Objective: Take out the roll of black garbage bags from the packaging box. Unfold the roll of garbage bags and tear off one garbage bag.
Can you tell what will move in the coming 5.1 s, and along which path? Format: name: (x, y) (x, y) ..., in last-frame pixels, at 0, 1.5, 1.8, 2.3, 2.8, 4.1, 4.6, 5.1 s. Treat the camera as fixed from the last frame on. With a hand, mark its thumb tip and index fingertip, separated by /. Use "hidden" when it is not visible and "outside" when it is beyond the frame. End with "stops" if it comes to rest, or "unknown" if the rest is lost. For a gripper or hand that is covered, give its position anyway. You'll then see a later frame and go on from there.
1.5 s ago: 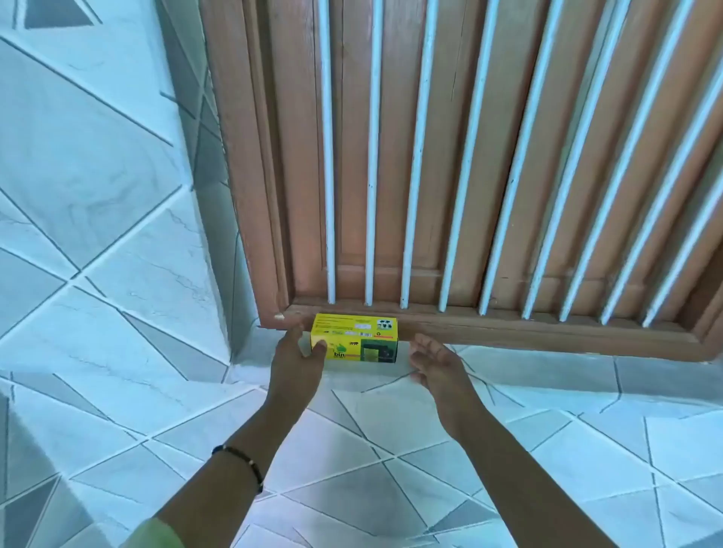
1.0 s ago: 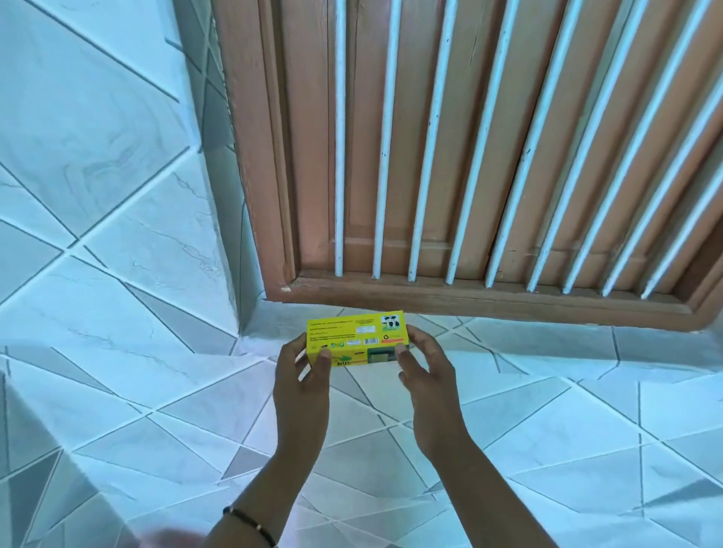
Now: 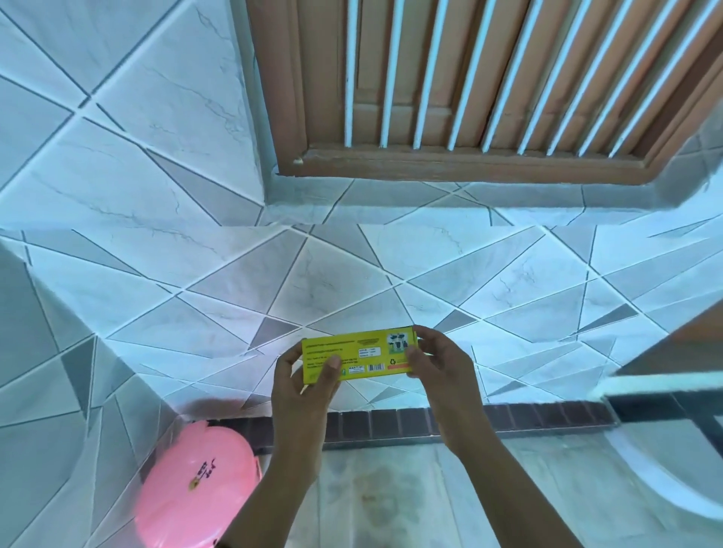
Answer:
yellow garbage bag box: (359, 355) (405, 310) (404, 293) (332, 227) (348, 167) (362, 181) stops
roll of black garbage bags: hidden hidden (438, 334) (457, 261) (472, 251) (423, 315) (421, 346) (416, 370)
left hand: (336, 358)/(319, 343) (397, 293)/(378, 262) (389, 270)/(371, 245) (308, 221)/(306, 218) (338, 141)/(305, 148) (407, 321)/(404, 309) (418, 366)/(411, 339) (398, 352)/(398, 348)
right hand: (408, 346)/(406, 327) (434, 353)/(424, 332) (423, 353)/(421, 319) (474, 287)/(479, 268) (497, 275)/(488, 260) (438, 319)/(430, 314) (428, 342)/(419, 336) (421, 358)/(410, 358)

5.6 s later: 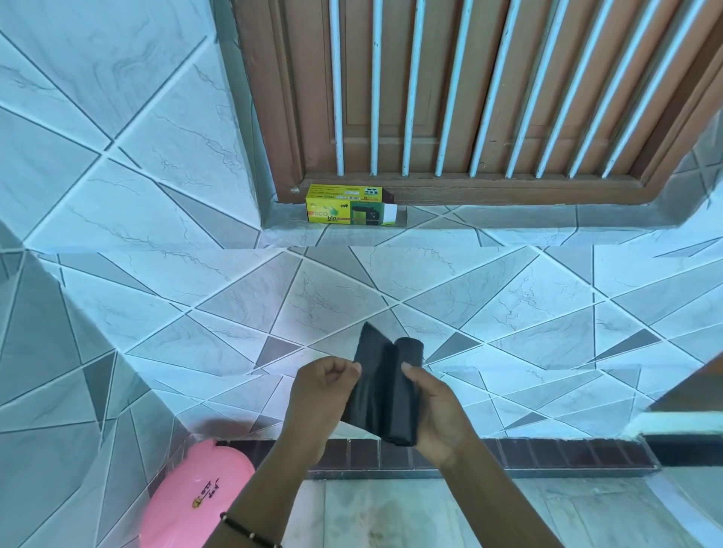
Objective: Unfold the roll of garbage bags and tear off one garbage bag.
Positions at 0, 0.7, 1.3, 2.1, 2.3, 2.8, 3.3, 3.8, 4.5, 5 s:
roll of black garbage bags: (402, 391) (432, 380) (447, 380) (442, 380) (452, 378) (427, 383) (420, 385) (444, 390) (418, 390) (444, 396)
single black garbage bag: (368, 379) (377, 374) (369, 385) (383, 386) (374, 384) (363, 394) (375, 450) (331, 399) (392, 419) (366, 423)
left hand: (357, 362)/(361, 376) (344, 356)/(349, 367) (334, 347)/(312, 333) (342, 354)/(353, 357) (311, 352)/(322, 357) (356, 377)/(359, 341) (372, 371)/(377, 377) (306, 354)/(311, 360) (379, 390)/(384, 388) (335, 368)/(340, 371)
right hand: (395, 368)/(379, 369) (408, 363)/(399, 360) (421, 363)/(413, 361) (422, 362)/(408, 365) (434, 361)/(418, 362) (404, 365)/(394, 365) (407, 357)/(397, 363) (429, 359)/(412, 362) (410, 358)/(393, 367) (423, 370)/(413, 369)

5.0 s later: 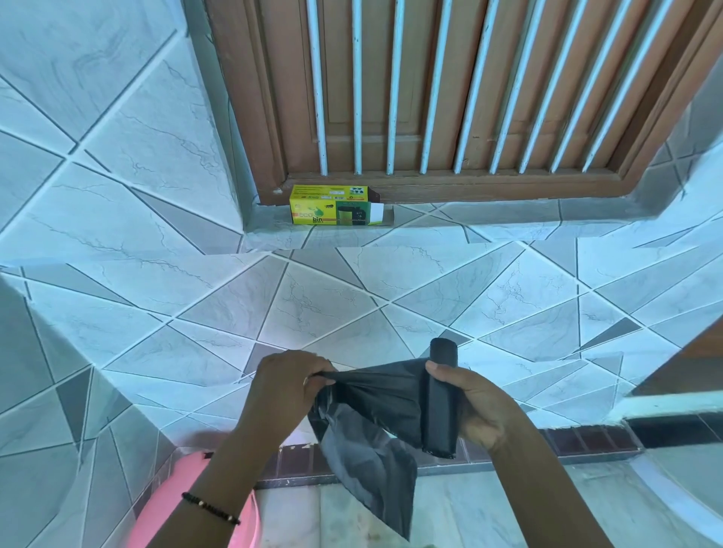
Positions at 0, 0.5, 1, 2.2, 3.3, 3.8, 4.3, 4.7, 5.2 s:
roll of black garbage bags: (441, 397) (448, 396) (449, 394) (455, 392) (459, 367) (464, 360) (492, 338) (517, 338) (440, 311)
single black garbage bag: (361, 429) (339, 407) (393, 432) (371, 432) (354, 425) (369, 419) (338, 406) (313, 389) (353, 376)
left hand: (327, 374)/(332, 377) (321, 392)/(321, 365) (398, 364)/(400, 366) (394, 363)/(401, 371) (362, 340)/(368, 350) (373, 347)/(374, 363) (340, 328)/(343, 330) (304, 318)/(304, 311) (369, 316)/(382, 299)
right hand: (418, 372)/(407, 371) (426, 369)/(418, 367) (419, 361)/(406, 360) (422, 360)/(415, 351) (439, 330)/(442, 323) (450, 316)/(452, 313) (491, 294)/(489, 295) (539, 294)/(519, 301) (444, 312)/(445, 281)

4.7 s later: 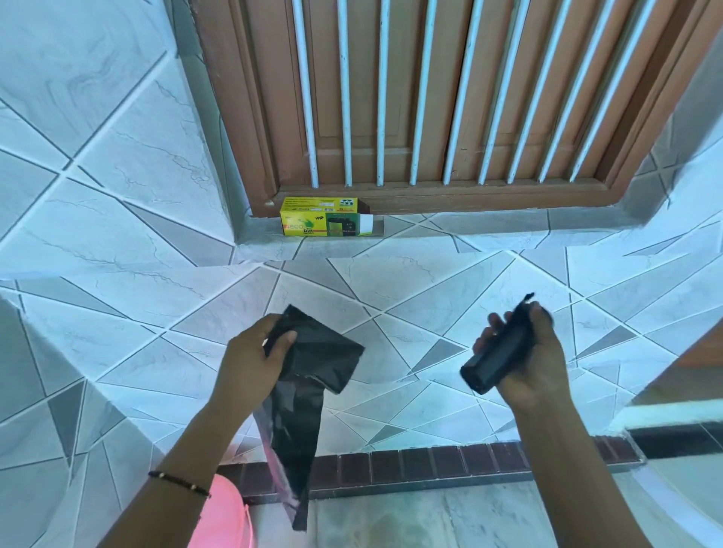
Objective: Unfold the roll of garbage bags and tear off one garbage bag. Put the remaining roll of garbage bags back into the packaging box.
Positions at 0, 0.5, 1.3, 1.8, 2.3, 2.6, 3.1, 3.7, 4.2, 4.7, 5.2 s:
yellow garbage bag box: (320, 217) (320, 217) (320, 217) (342, 214) (358, 261) (342, 274) (350, 295) (339, 285) (330, 305) (341, 307) (350, 312)
roll of black garbage bags: (503, 348) (425, 321) (407, 272) (439, 253) (452, 253) (419, 288) (428, 308) (425, 313) (404, 314) hidden hidden
single black garbage bag: (300, 401) (340, 387) (343, 330) (331, 299) (354, 314) (340, 331) (336, 356) (326, 344) (332, 374) (330, 379) (348, 387)
left hand: (291, 329)/(292, 322) (356, 327)/(369, 309) (376, 276)/(371, 252) (333, 240)/(322, 203) (363, 285)/(351, 244) (356, 295)/(337, 253) (352, 323)/(359, 274) (305, 257)/(296, 241) (294, 292)/(310, 300) (304, 294)/(320, 307) (316, 306)/(334, 311)
right hand: (524, 303)/(504, 311) (429, 322)/(431, 291) (410, 286)/(420, 265) (455, 264)/(460, 255) (452, 271)/(471, 248) (422, 312)/(434, 282) (420, 326)/(432, 297) (415, 322)/(431, 306) (403, 325)/(418, 312) (406, 330)/(406, 320) (419, 323)/(443, 288)

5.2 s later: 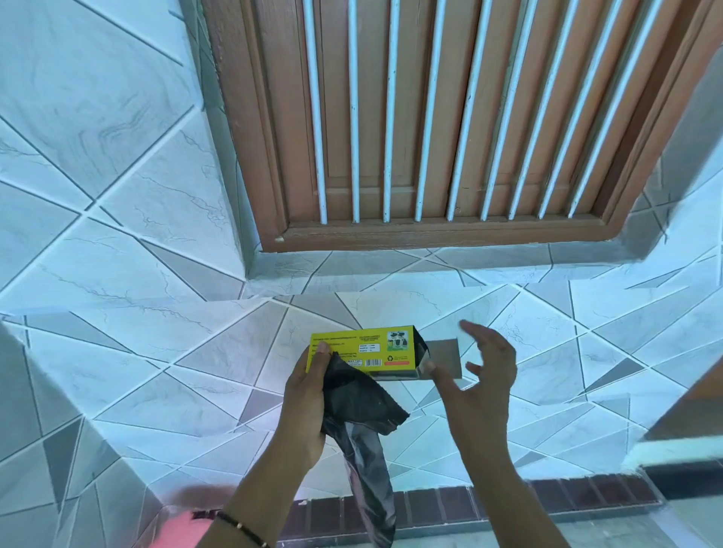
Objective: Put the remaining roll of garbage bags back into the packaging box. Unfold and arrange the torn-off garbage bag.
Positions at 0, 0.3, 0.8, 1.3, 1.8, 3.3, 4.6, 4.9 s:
yellow garbage bag box: (364, 349) (361, 354) (374, 344) (367, 328) (363, 252) (350, 250) stops
single black garbage bag: (361, 427) (361, 434) (359, 430) (366, 406) (360, 379) (336, 346) outside outside
left hand: (328, 342)/(346, 347) (328, 351)/(344, 353) (339, 339)/(348, 332) (338, 322)/(331, 305) (331, 269)/(333, 244) (294, 320)/(331, 323) outside outside
right hand: (431, 360)/(455, 325) (440, 353)/(427, 332) (431, 339)/(425, 318) (400, 352)/(408, 308) (391, 272)/(388, 239) (342, 341)/(336, 338) outside outside

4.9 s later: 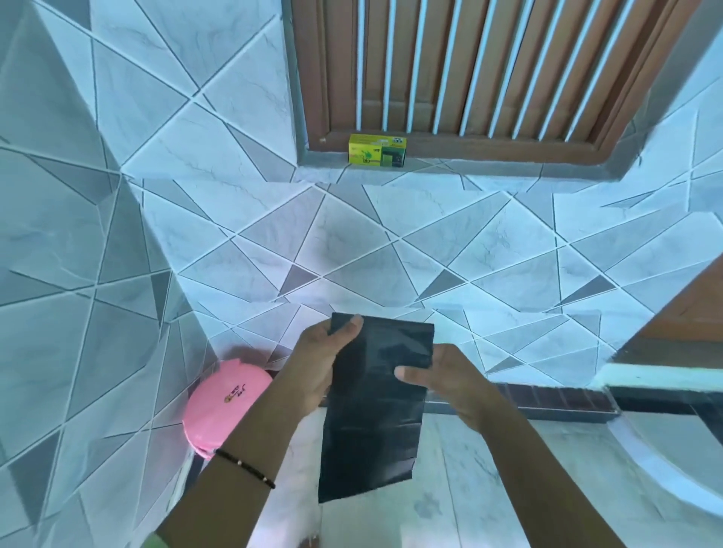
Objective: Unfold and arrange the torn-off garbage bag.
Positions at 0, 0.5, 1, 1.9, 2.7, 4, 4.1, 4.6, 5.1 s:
single black garbage bag: (376, 401) (357, 419) (335, 412) (359, 431) (334, 378) (319, 436) (314, 434) (310, 381) (341, 410)
left hand: (363, 319)/(374, 328) (348, 330)/(352, 337) (329, 362)/(337, 357) (347, 369)/(339, 361) (296, 360)/(292, 345) (342, 374)/(313, 383) (345, 383)/(313, 386) (269, 355)/(253, 368) (301, 363)/(295, 350)
right hand: (392, 366)/(387, 354) (380, 353)/(375, 350) (361, 343)/(356, 345) (350, 347)/(347, 371) (385, 345)/(382, 347) (344, 351)/(344, 363) (328, 370)/(332, 381) (405, 353)/(396, 359) (387, 346)/(383, 352)

